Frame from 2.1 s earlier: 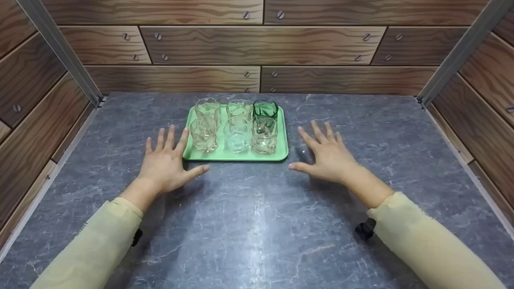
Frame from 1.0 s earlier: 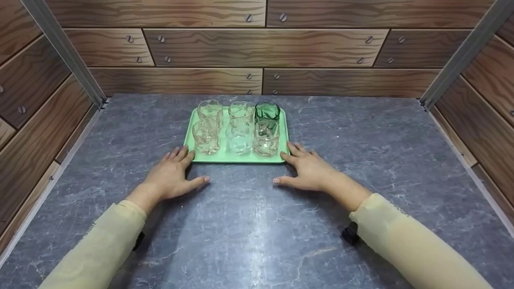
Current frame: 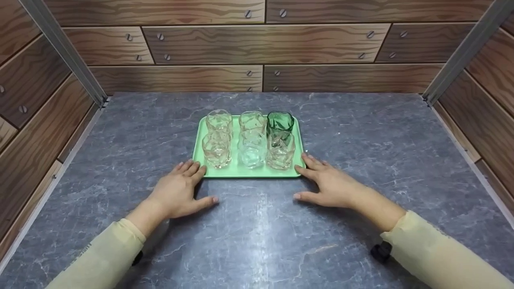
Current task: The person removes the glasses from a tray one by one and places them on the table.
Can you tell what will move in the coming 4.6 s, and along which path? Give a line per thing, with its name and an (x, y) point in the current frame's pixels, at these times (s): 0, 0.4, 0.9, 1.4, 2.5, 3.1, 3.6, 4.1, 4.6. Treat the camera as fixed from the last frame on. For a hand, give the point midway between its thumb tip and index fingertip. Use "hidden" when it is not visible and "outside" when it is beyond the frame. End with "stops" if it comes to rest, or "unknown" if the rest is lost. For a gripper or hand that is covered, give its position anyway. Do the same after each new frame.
green plastic tray: (249, 148) (253, 156) (259, 165) (262, 169) stops
pale pink glass: (280, 151) (286, 159) (293, 169) (297, 175) (296, 174) (296, 174) (297, 174) stops
dark smoky glass: (280, 126) (285, 133) (292, 142) (296, 146) stops
clear colourless glass: (251, 150) (257, 158) (263, 168) (265, 173) stops
pale pink glass: (252, 125) (257, 132) (263, 140) (266, 145) stops
pale tinted glass: (219, 124) (223, 132) (227, 139) (230, 144) stops
pale tinted glass: (217, 150) (221, 159) (226, 168) (227, 174) stops
left hand: (220, 184) (224, 195) (228, 206) (229, 212) (227, 186) (227, 186) unknown
right hand: (301, 184) (308, 193) (315, 203) (319, 208) (322, 201) (313, 167) (304, 170) (303, 175) (302, 175)

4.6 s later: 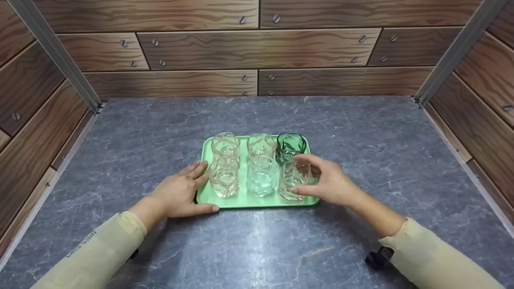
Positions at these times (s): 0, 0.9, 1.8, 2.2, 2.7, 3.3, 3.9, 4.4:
pale pink glass: (296, 180) (338, 141) (326, 129) (323, 129) stops
right hand: (298, 178) (342, 137) (331, 124) (328, 123) (325, 124) (330, 113) (314, 128) (304, 142)

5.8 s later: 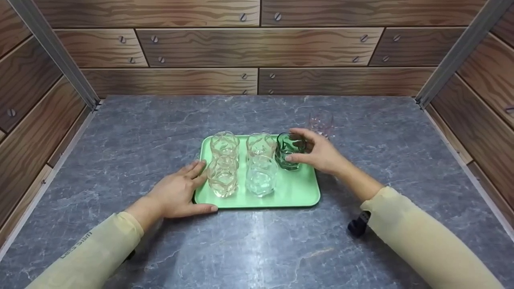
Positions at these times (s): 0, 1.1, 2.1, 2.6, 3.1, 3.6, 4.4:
dark smoky glass: (290, 151) (321, 131) (363, 113) (361, 123) (353, 127) (350, 128) (349, 129)
right hand: (295, 149) (324, 130) (369, 108) (368, 118) (360, 122) (356, 124) (356, 125)

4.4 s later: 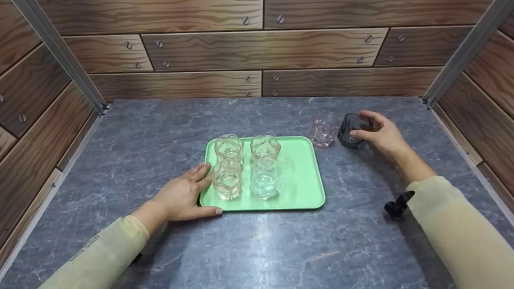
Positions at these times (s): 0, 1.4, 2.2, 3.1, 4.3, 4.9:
clear colourless glass: (265, 179) (265, 179) (265, 179) (266, 179) (292, 165) (346, 133)
right hand: (361, 126) (309, 143) (280, 173) (268, 176) (296, 162) (350, 130)

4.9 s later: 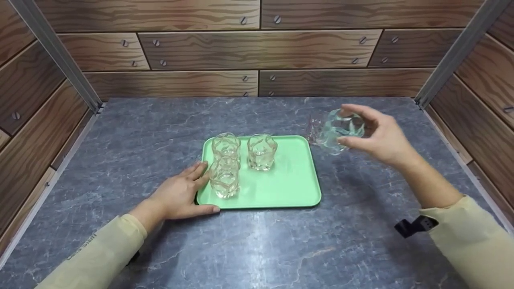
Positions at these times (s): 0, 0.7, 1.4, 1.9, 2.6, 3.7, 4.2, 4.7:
clear colourless glass: (341, 132) (382, 123) (393, 128) (386, 133) (380, 136) (373, 151) (366, 155) (343, 157)
right hand: (345, 129) (387, 117) (399, 120) (392, 127) (386, 130) (377, 144) (368, 149) (346, 153)

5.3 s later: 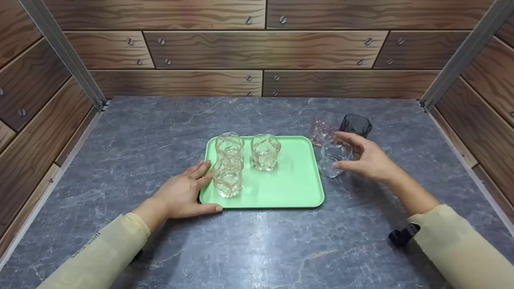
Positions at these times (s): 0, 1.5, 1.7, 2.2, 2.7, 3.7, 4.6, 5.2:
pale pink glass: (265, 153) (265, 152) (266, 152) (269, 152) (303, 133) (380, 136) (372, 154) (370, 157)
right hand: (339, 152) (271, 148) (269, 149) (272, 150) (306, 133) (381, 133) (373, 152) (370, 154)

